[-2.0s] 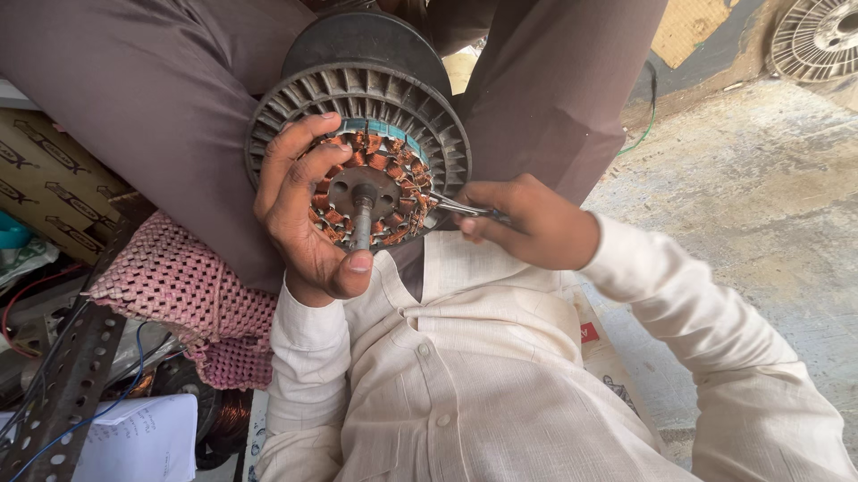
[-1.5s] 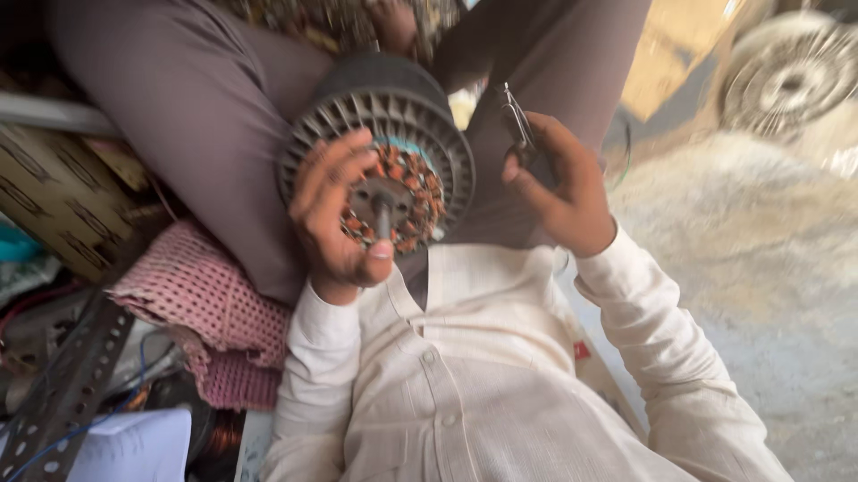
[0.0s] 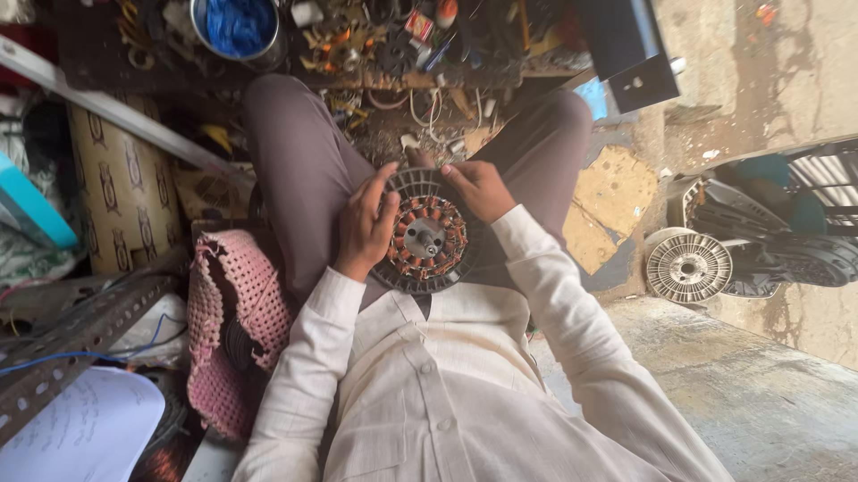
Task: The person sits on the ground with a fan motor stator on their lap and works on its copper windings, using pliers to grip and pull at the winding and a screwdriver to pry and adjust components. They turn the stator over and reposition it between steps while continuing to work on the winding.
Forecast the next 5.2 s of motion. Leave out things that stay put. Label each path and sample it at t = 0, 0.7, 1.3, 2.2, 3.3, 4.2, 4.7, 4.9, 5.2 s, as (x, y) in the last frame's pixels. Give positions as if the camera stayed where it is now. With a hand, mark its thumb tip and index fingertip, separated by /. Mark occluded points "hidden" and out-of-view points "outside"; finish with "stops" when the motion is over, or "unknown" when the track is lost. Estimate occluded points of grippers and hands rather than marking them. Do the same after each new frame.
fan motor stator with copper windings: (426, 237) (426, 235) (406, 240) (379, 261) hidden hidden (376, 274) (393, 260) (422, 241)
black ribbed plastic spool: (421, 225) (424, 226) (423, 225) (398, 271) hidden hidden (390, 246) (409, 235) (433, 227)
needle-nose pliers with blue-grey handles: hidden hidden hidden hidden (508, 165) (518, 177) (545, 211) (571, 219) (608, 174)
small blue and white box: hidden hidden (535, 155) (508, 159) hidden hidden (504, 226) (504, 226) hidden
left hand: (393, 191)/(392, 164) outside (409, 159)/(403, 150) (357, 129)/(339, 138) outside (357, 118)/(339, 124) (377, 183)/(361, 178) (400, 182)/(387, 176) (405, 158)/(400, 146)
right hand: (438, 164)/(439, 166) (488, 5)/(501, 7) (625, 198)/(613, 199) (498, 168)/(497, 155) (513, 161)/(514, 154) (514, 172)/(517, 169) (544, 190)/(541, 203) (573, 207)/(561, 215) (626, 181)/(608, 202)

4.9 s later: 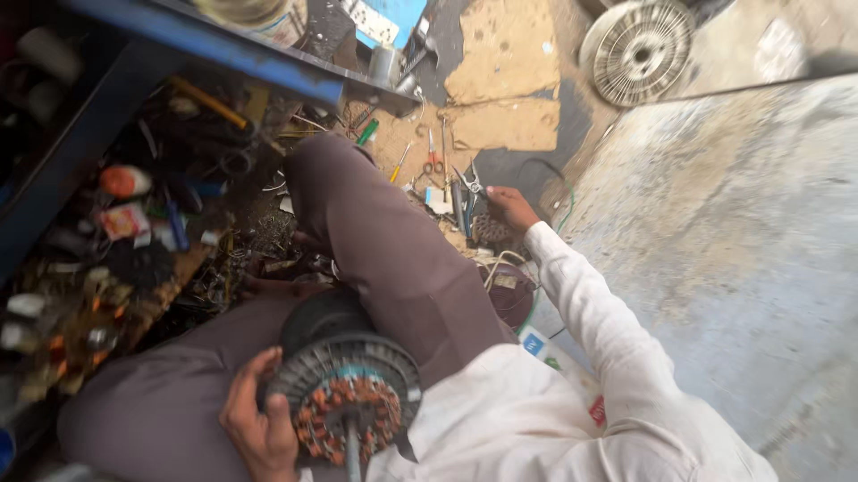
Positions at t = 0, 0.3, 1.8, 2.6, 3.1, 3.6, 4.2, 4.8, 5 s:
fan motor stator with copper windings: (349, 419) (347, 415) outside stops
black ribbed plastic spool: (342, 382) (342, 395) outside stops
needle-nose pliers with blue-grey handles: (476, 189) (451, 196) outside outside (397, 476) (405, 473) (396, 481) outside (442, 376)
left hand: (275, 384)/(270, 356) (237, 416)/(230, 384) outside outside (355, 473)/(347, 444) (368, 477)/(357, 447) outside outside/(298, 474) outside/(299, 452)
right hand: (469, 173)/(465, 189) (476, 187)/(481, 208) outside outside (451, 477)/(408, 467) (484, 451)/(453, 442) (459, 445)/(435, 439) (455, 434)/(435, 433) (478, 380)/(461, 373)

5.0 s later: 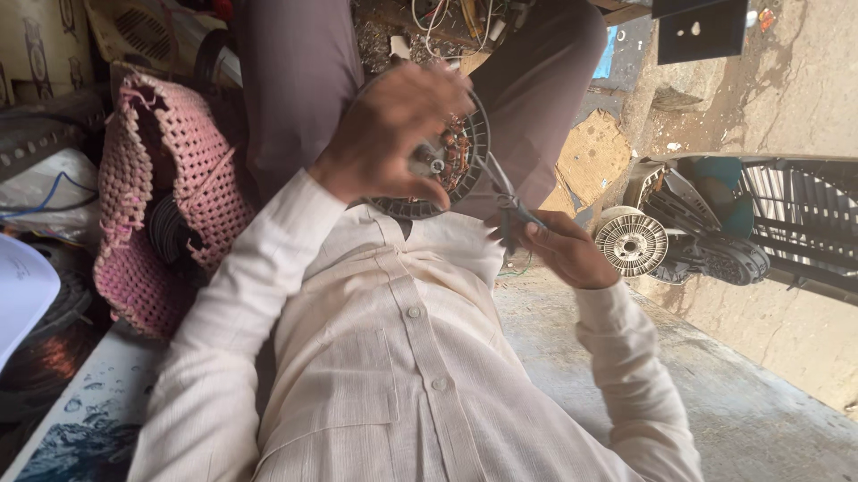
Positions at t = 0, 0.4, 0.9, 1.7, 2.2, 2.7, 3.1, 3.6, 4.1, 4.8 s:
fan motor stator with copper windings: (426, 150) (428, 140) (431, 127) (430, 128) (432, 128) (431, 128) (431, 130) (434, 132) (431, 131) (428, 137)
black ribbed plastic spool: (418, 139) (417, 131) (418, 118) stops
needle-nose pliers with blue-grey handles: (509, 202) (504, 198) (488, 199) (478, 204) (488, 201) (480, 204) (480, 198) (472, 204) (483, 194) (467, 197)
left hand: (459, 195)/(467, 101) (474, 143)/(464, 117) (475, 113)/(473, 91) (475, 115)/(470, 92) (475, 116)/(469, 94) (474, 117)/(466, 99) (473, 120)/(463, 104) (474, 123)/(469, 100) (479, 125)/(472, 101) (476, 136)/(469, 107)
right hand: (530, 227)/(494, 225) (533, 217)/(497, 224) (520, 222)/(509, 238) (509, 224)/(487, 240) (507, 245)/(495, 257) (520, 246)/(499, 252) (521, 228)/(512, 237) (504, 233)/(498, 240) (520, 213)/(504, 218) (483, 241)/(482, 234)

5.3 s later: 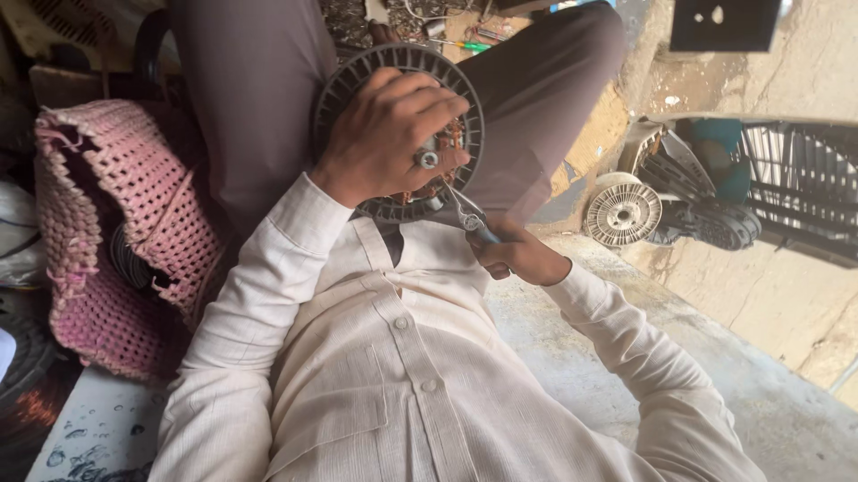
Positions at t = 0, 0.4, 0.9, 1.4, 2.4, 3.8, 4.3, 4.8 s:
needle-nose pliers with blue-grey handles: (472, 221) (515, 210) (485, 219) (492, 216) (474, 232) (462, 243) (467, 224) (453, 234)
left hand: (472, 165)/(462, 104) (459, 199)/(446, 152) (471, 230)/(472, 214) (456, 215)/(457, 202) (462, 237)/(469, 207) (455, 255)/(439, 180) (461, 247)/(448, 181) (448, 245)/(431, 180)
right hand: (483, 261)/(483, 247) (501, 267)/(501, 247) (461, 258)/(457, 251) (491, 258)/(489, 201) (476, 256)/(478, 231) (461, 258)/(480, 242) (479, 238)/(491, 229) (452, 252)/(471, 229)

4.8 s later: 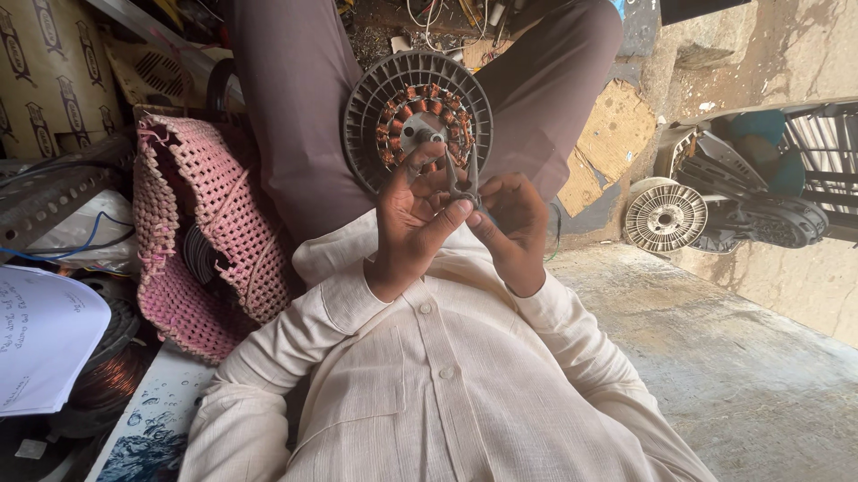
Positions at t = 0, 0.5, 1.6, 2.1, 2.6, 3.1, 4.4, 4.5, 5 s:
needle-nose pliers with blue-grey handles: (466, 198) (466, 203) (490, 221) (490, 219) (492, 214) (495, 217) (484, 217) (485, 213) (479, 208)
left hand: (462, 206)/(441, 148) (468, 219)/(448, 176) (478, 204)/(481, 179) (479, 200)/(475, 181) (469, 193)/(458, 159) (464, 153)/(470, 96) (457, 145)/(450, 103) (458, 146)/(450, 104) (460, 151)/(452, 108)
right hand: (467, 216)/(483, 195) (489, 244)/(455, 185) (510, 263)/(505, 256) (514, 261)/(481, 241) (525, 259)/(516, 241) (529, 254)/(500, 237) (526, 247)/(502, 241) (524, 246)/(500, 241) (519, 236)/(496, 228)

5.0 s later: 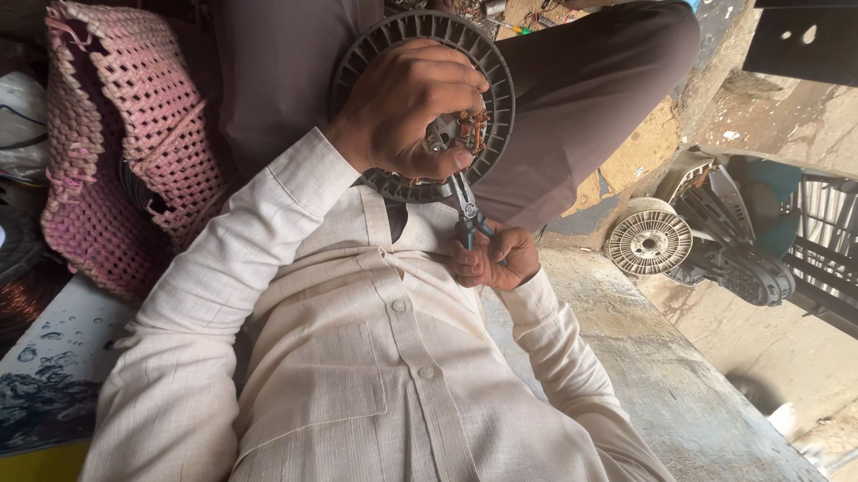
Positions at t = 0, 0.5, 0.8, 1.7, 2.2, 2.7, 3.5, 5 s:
needle-nose pliers with blue-grey handles: (469, 212) (476, 207) (474, 204) (518, 201) (522, 206) (491, 203) (478, 212) (459, 215)
left hand: (465, 163)/(471, 103) (470, 155)/(465, 106) (477, 147)/(462, 105) (474, 153)/(463, 109) (461, 193)/(462, 156) (462, 208)/(471, 186) (458, 212)/(455, 174) (454, 220)/(439, 186)
right hand: (503, 254)/(481, 240) (506, 247)/(474, 223) (495, 231)/(470, 223) (514, 211)/(507, 227) (517, 222)/(495, 225) (499, 226)/(464, 213) (492, 235)/(473, 236) (439, 268)/(433, 244)

